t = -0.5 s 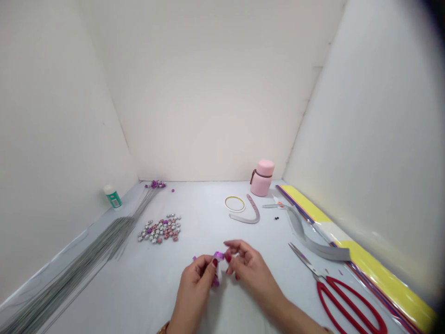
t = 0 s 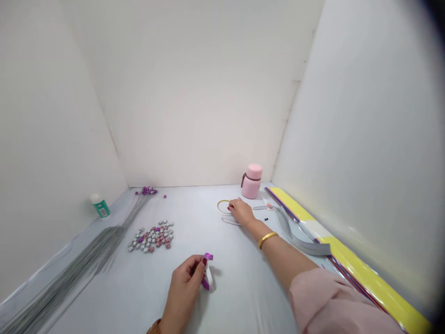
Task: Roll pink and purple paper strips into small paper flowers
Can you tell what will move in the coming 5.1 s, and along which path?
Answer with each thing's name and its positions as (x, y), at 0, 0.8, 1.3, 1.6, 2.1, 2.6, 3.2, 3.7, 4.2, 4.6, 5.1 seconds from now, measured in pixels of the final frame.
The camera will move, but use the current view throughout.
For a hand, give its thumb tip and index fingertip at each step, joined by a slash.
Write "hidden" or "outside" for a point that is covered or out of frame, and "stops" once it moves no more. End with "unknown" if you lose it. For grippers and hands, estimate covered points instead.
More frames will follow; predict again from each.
purple paper strip: (208, 262) (212, 265) (198, 258) (198, 270) (196, 268) (197, 275) (209, 277) (229, 286) (218, 270) (217, 271) (213, 261)
thin yellow tape roll: (225, 206) (298, 206) (303, 218) stops
left hand: (208, 259)/(212, 264) (210, 263)/(214, 264) (202, 259)/(205, 268) (201, 267)/(201, 273) (193, 261)/(196, 274) (195, 263)/(196, 279) (205, 279)/(209, 290) (220, 304)/(222, 326) (214, 294)/(216, 317) (211, 296)/(218, 300) (209, 287)/(216, 299)
right hand: (229, 208)/(229, 204) (290, 209)/(291, 205) (211, 267)/(208, 273) (204, 282)/(206, 294) (208, 288)/(202, 283) (204, 283)/(207, 279) (206, 276)/(207, 276) (231, 241)/(231, 249) (216, 261)/(212, 273) (215, 263)/(213, 275) (212, 264)/(215, 286)

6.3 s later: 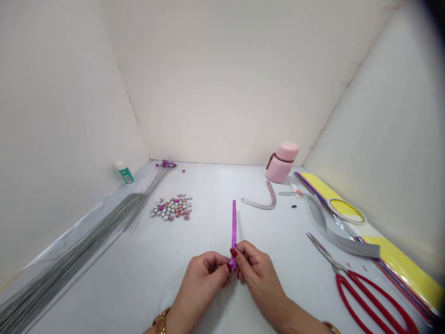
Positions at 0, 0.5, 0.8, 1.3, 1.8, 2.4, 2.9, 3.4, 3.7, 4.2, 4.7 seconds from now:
right hand: (232, 249)/(236, 265) (234, 248)/(235, 263) (234, 249)/(235, 265) (232, 251)/(235, 265) (232, 250)/(233, 265) (234, 249)/(235, 265) (233, 250)/(234, 265) (234, 248)/(235, 263) (234, 248)/(234, 263) (234, 249)/(235, 264) (236, 256)/(226, 250)

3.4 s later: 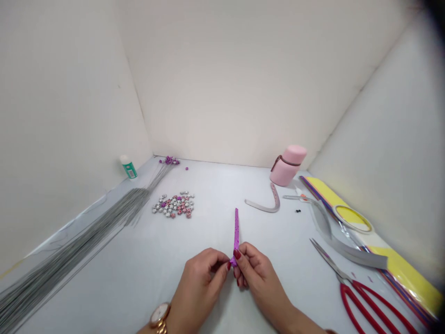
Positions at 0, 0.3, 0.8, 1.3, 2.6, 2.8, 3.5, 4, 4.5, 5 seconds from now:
purple paper strip: (236, 243) (236, 244) (236, 245) (232, 241) (227, 256) (226, 256) (226, 259) (226, 261) (230, 263) (228, 260)
left hand: (227, 264)/(234, 271) (234, 266)/(235, 277) (231, 271)/(239, 280) (233, 259)/(231, 267) (227, 257)/(233, 253) (226, 255)/(230, 256) (227, 252)/(228, 252) (222, 258)/(229, 259) (225, 262)/(236, 261) (229, 252)/(230, 261)
right hand: (236, 250)/(237, 266) (236, 250)/(236, 265) (236, 251)/(236, 267) (239, 259)/(228, 251) (231, 260)/(227, 271) (229, 259)/(226, 269) (226, 261)/(226, 274) (227, 259)/(227, 275) (233, 254)/(225, 266) (229, 256)/(223, 267)

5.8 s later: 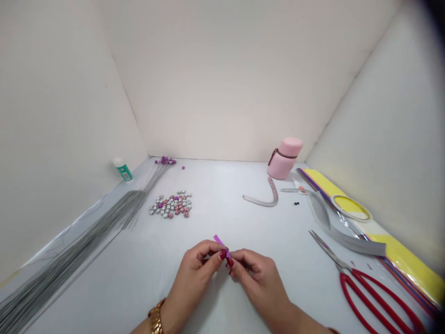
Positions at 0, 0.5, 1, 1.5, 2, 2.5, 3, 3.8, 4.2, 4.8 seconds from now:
purple paper strip: (225, 250) (226, 255) (225, 256) (224, 257) (227, 263) (225, 259) (226, 257) (225, 258) (227, 258) (228, 261)
right hand: (230, 262)/(223, 264) (229, 258)/(227, 270) (226, 256)/(227, 268) (227, 256)/(228, 270) (232, 251)/(232, 270) (226, 258)/(226, 267) (225, 257)/(229, 268) (225, 258)/(228, 269) (226, 258)/(230, 270) (231, 250)/(225, 269)

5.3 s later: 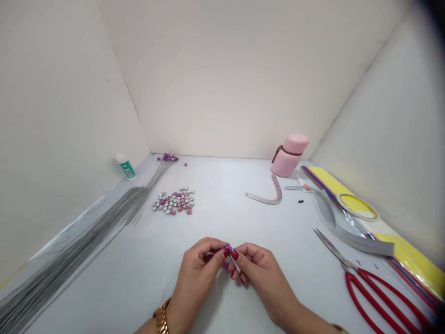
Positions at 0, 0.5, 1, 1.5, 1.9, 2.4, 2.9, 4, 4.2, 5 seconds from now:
right hand: (231, 251)/(228, 262) (231, 252)/(227, 265) (234, 248)/(226, 257) (233, 248)/(228, 262) (228, 254)/(230, 265) (234, 247)/(228, 257) (231, 251)/(227, 259) (231, 250)/(225, 252) (233, 250)/(230, 244) (233, 249)/(229, 258)

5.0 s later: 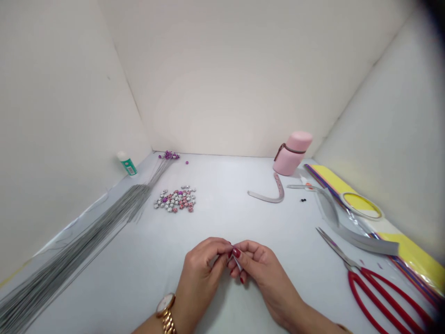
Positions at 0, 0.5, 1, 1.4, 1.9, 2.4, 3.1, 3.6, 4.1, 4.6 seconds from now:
left hand: (226, 252)/(236, 253) (231, 248)/(233, 245) (231, 246)/(234, 252) (228, 251)/(235, 252) (223, 247)/(233, 245) (229, 246)/(229, 238) (228, 255)/(238, 247) (233, 248)/(232, 249) (228, 245)/(229, 240) (229, 246)/(232, 242)
right hand: (235, 247)/(231, 255) (233, 248)/(229, 252) (232, 251)/(230, 263) (236, 246)/(229, 261) (236, 248)/(226, 250) (234, 249)/(231, 244) (236, 246)/(230, 259) (235, 248)/(228, 257) (231, 252)/(230, 262) (230, 253)/(229, 263)

